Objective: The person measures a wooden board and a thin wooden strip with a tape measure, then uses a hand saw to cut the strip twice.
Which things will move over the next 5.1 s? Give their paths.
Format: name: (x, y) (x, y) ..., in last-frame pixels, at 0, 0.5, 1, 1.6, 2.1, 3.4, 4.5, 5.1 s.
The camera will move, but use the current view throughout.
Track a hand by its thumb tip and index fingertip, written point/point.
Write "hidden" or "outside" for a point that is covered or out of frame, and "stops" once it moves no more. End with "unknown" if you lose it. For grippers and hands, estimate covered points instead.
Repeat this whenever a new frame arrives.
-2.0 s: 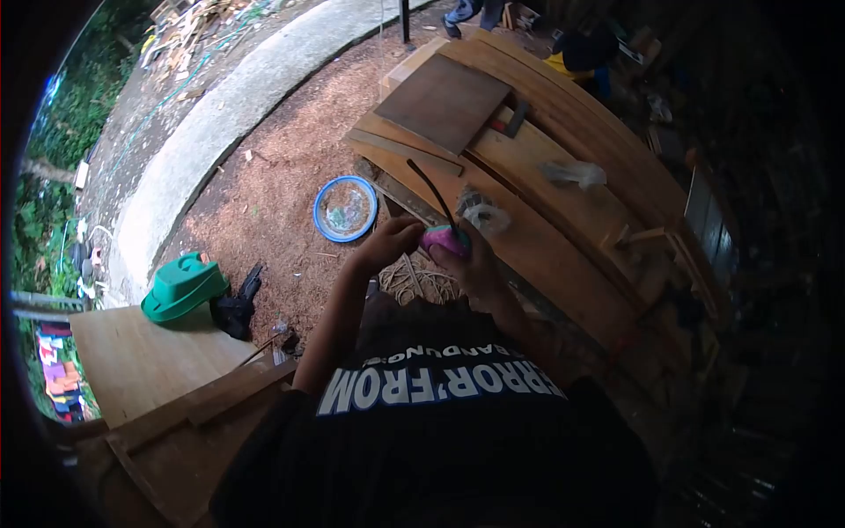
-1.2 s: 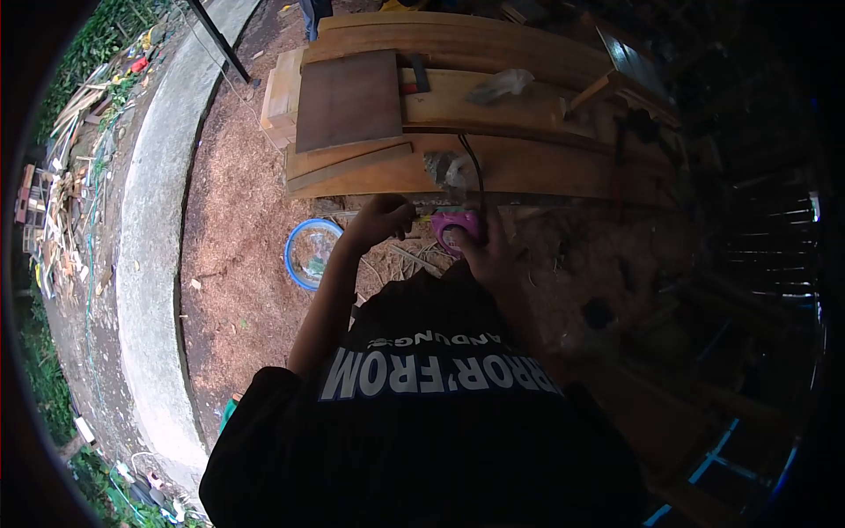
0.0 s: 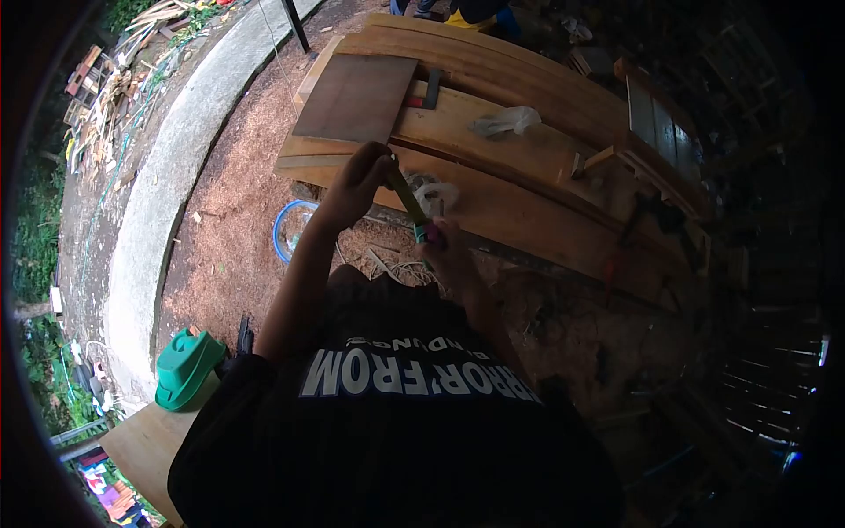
pink and teal tape measure: (429, 235) (424, 236) (379, 193) (370, 149) (362, 161) (315, 156) stops
square brown wooden board: (355, 96) (355, 96) (355, 96) (359, 95) (360, 124) (330, 138) stops
left hand: (386, 159)/(393, 163) (408, 84)/(412, 91) (368, 68)/(375, 77) (336, 136)/(341, 122) (348, 99)/(351, 98) (298, 52)/(315, 54) (304, 44)/(311, 48) (312, 47)/(316, 52)
right hand: (416, 247)/(435, 222) (423, 213)/(419, 219) (385, 169)/(381, 176) (382, 132)/(374, 133) (369, 145)/(373, 149) (318, 131)/(314, 141) stops

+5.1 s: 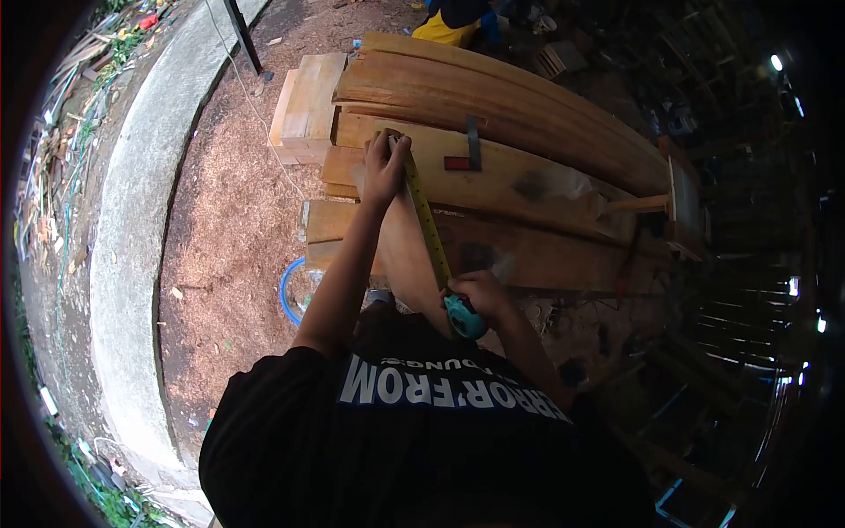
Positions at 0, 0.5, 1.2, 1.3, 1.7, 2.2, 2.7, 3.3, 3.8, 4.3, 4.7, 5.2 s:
pink and teal tape measure: (462, 315) (463, 316) (479, 349) (478, 348) (480, 346) (481, 346) (482, 342) (486, 340) (486, 332) (490, 332) stops
square brown wooden board: (408, 244) (408, 244) (392, 243) (393, 243) (393, 246) (390, 241) (389, 241) (397, 240) stops
left hand: (402, 141)/(400, 143) (382, 129)/(387, 136) (341, 133)/(347, 140) (343, 133)/(349, 141) (339, 135)/(346, 142) (332, 132)/(343, 139) (327, 133)/(339, 140) (344, 127)/(354, 134) stops
right hand: (450, 281)/(444, 293) (452, 282)/(450, 283) (464, 321)/(462, 321) (463, 322)/(459, 321) (469, 321)/(462, 318) (467, 320)/(461, 315) (467, 317)/(461, 315) (471, 314)/(465, 313) (471, 307)/(464, 304) (476, 305)/(469, 311) stops

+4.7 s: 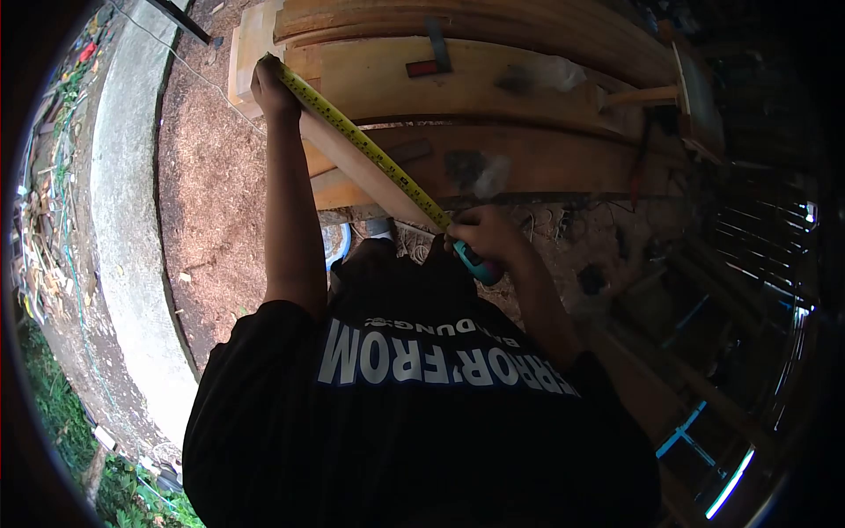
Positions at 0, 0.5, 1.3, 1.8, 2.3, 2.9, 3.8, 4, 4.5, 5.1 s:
pink and teal tape measure: (478, 263) (479, 261) (475, 265) (473, 267) (472, 269) (467, 274) stops
square brown wooden board: (355, 161) (354, 162) (354, 164) (358, 167) (359, 178) (367, 192) (368, 186) stops
left hand: (266, 61)/(279, 66) (262, 61)/(278, 62) (264, 62)/(277, 69) (321, 90)/(264, 77) (409, 184)/(404, 174) (410, 176)/(403, 172) (414, 172)/(403, 170) (415, 172)/(403, 170) (416, 172)/(405, 171) (412, 165)/(404, 147)
right hand: (451, 230)/(449, 233) (451, 229)/(450, 239) (449, 233)/(443, 239) (447, 236)/(440, 245) (448, 238)/(441, 247) stops

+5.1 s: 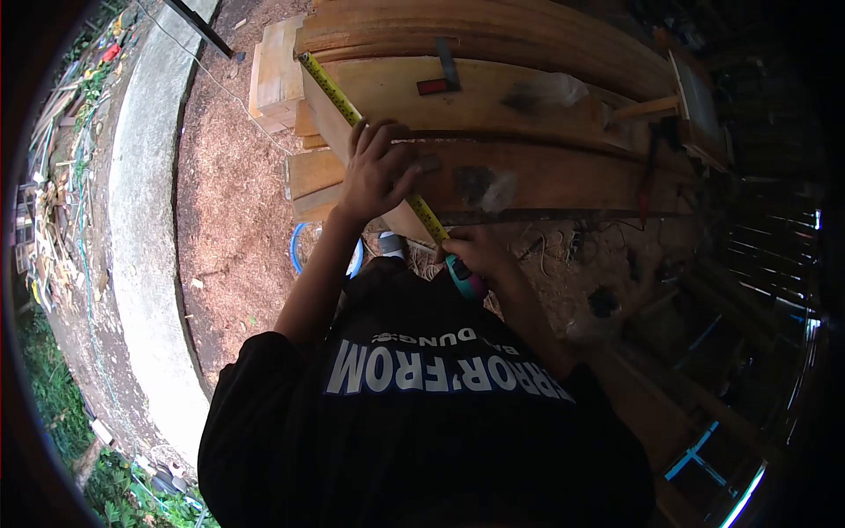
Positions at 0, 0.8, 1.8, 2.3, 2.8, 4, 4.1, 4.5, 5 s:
pink and teal tape measure: (466, 277) (480, 265) (542, 248) (576, 246) (553, 256) (622, 345) (628, 360) (639, 384) (666, 362)
square brown wooden board: (366, 164) (378, 156) (406, 142) (426, 136) (398, 142) (416, 144) stops
left hand: (412, 166)/(405, 149) (402, 152)/(370, 107) (442, 137)/(444, 117) (484, 120)/(476, 103) (440, 138)/(444, 115) (628, 263)/(622, 260) (644, 282)/(639, 279) (669, 314)/(665, 311) (681, 295)/(677, 294)
right hand: (446, 246)/(438, 253) (461, 230)/(454, 239) (528, 214)/(520, 221) (574, 217)/(567, 220) (553, 224)/(544, 230) (636, 329)/(631, 326) (642, 345)/(638, 342) (650, 372)/(646, 368) (673, 350)/(669, 349)

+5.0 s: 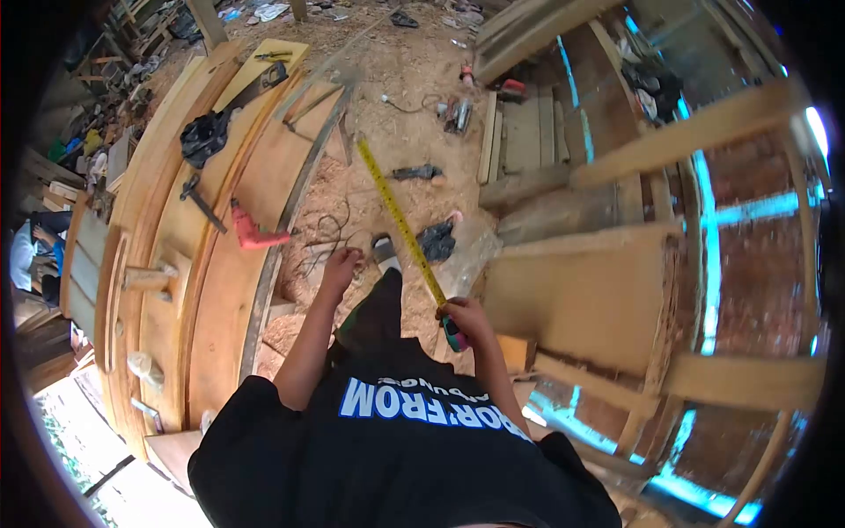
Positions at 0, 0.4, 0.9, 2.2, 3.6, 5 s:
pink and teal tape measure: (456, 334) (476, 204) (435, 95) (337, 14) (330, 22) (338, 30)
long thin grey wooden strip: (337, 57) (337, 57) (337, 57) (337, 57) (325, 72) (333, 77)
left hand: (357, 252)/(362, 252) (339, 139)/(351, 144) (299, 104)/(306, 107) (278, 113)/(273, 125) (289, 89)/(293, 100) (298, 76)/(299, 81)
right hand: (443, 310)/(440, 312) (458, 184)/(457, 192) (414, 92)/(419, 97) (325, 25)/(327, 27) (320, 32)/(324, 34) (326, 41)/(331, 41)

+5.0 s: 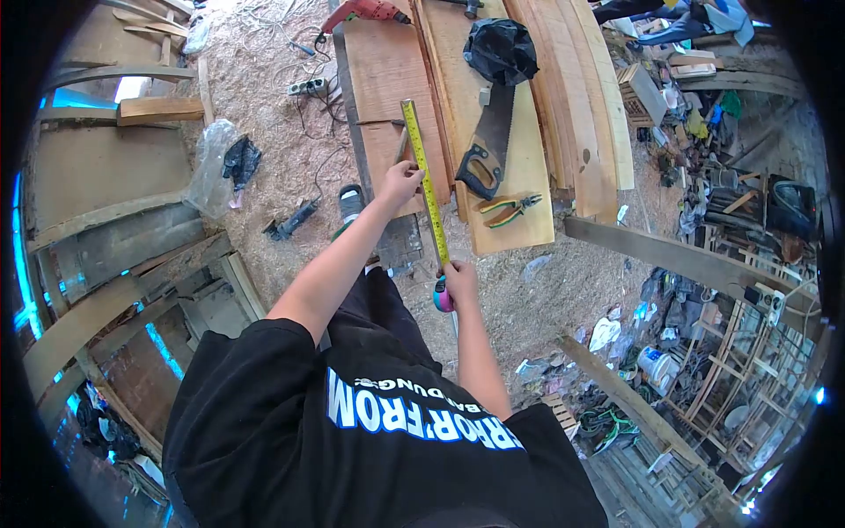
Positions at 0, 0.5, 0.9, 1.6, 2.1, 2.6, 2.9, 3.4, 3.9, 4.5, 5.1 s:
pink and teal tape measure: (444, 294) (443, 290) (446, 281) (442, 265) (443, 265) (462, 297) (496, 325) (472, 340) (355, 347) (410, 320) (423, 241)
long thin grey wooden strip: (438, 259) (438, 252) (440, 251) (439, 253) (443, 255) (462, 273) (492, 293) (472, 317) (367, 305) (419, 281) (430, 220)
left hand: (423, 169)/(421, 170) (424, 175)/(419, 177) (425, 195)/(417, 199) (420, 243)/(421, 240) (438, 224)/(434, 225) (461, 249)/(455, 251) (499, 282)/(487, 280) (472, 293)/(459, 282) (333, 277)/(336, 261) (396, 260)/(392, 251) (418, 183)/(418, 180)
right hand: (445, 264)/(440, 271) (442, 261)/(437, 269) (443, 255)/(437, 260) (439, 243)/(447, 234) (441, 243)/(439, 240) (462, 273)/(462, 266) (496, 295)/(489, 289) (472, 308)/(465, 299) (353, 308)/(357, 293) (414, 285)/(419, 271) (425, 212)/(424, 208)

